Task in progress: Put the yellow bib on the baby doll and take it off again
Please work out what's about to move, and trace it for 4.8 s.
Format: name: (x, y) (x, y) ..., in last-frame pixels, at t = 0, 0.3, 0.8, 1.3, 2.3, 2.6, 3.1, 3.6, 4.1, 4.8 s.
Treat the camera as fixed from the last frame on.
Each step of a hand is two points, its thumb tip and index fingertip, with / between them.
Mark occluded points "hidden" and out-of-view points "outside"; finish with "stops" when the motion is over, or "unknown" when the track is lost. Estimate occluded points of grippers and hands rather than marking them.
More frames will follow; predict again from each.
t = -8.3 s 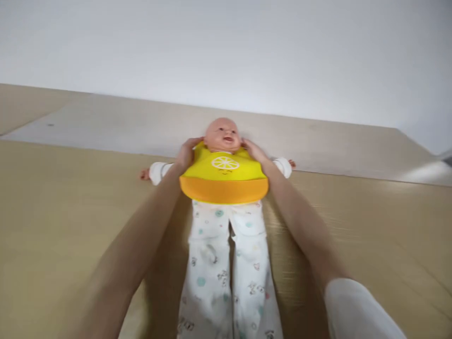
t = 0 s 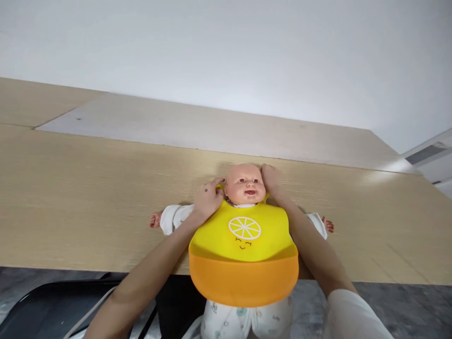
yellow bib with orange pocket: (244, 249) (244, 245) (249, 243) (351, 234) (355, 226) (357, 226) (366, 227) stops
baby doll in white pajamas: (245, 203) (245, 203) (245, 203) (245, 203) (245, 203) (245, 203) (245, 203) (256, 259) (256, 225) (236, 174)
left hand: (218, 190)/(224, 181) (214, 181)/(220, 171) (223, 202)/(219, 179) (199, 207)/(199, 208) unknown
right hand: (258, 175)/(261, 175) (278, 161)/(278, 162) (278, 187)/(270, 191) (411, 199)/(422, 213) (404, 207)/(407, 207) (391, 220)/(389, 221) (282, 205)/(277, 200) (253, 206)/(249, 198) (263, 171)/(260, 156) (243, 128)/(244, 118)

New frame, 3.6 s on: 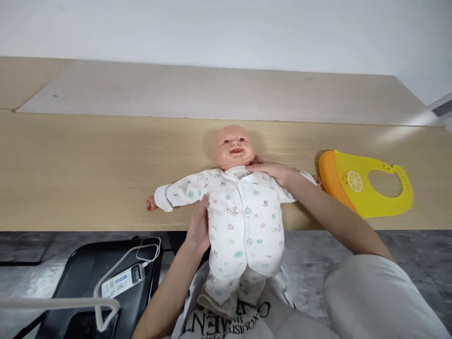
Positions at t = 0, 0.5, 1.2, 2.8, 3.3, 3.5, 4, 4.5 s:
baby doll in white pajamas: (242, 215) (242, 184) (226, 139) (224, 126) stops
left hand: (209, 192)/(217, 190) (199, 155)/(215, 151) (185, 100)/(203, 99) (201, 104)/(210, 104) (201, 103)/(212, 101) (199, 103)/(210, 106) (198, 103)/(209, 101) (194, 102)/(210, 101)
right hand: (244, 170)/(242, 164) (249, 129)/(249, 115) (228, 80)/(231, 70) (227, 94)/(227, 97) (230, 94)/(234, 94) (238, 81)/(242, 79) (221, 208)/(234, 197) (209, 192)/(209, 194)

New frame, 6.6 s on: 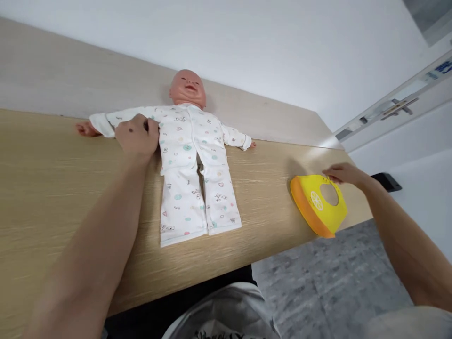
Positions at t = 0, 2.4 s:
yellow bib with orange pocket: (320, 203) (176, 114)
left hand: (148, 120)/(152, 128) (91, 21)/(125, 50)
right hand: (324, 172)/(333, 182) (217, 51)/(219, 53)

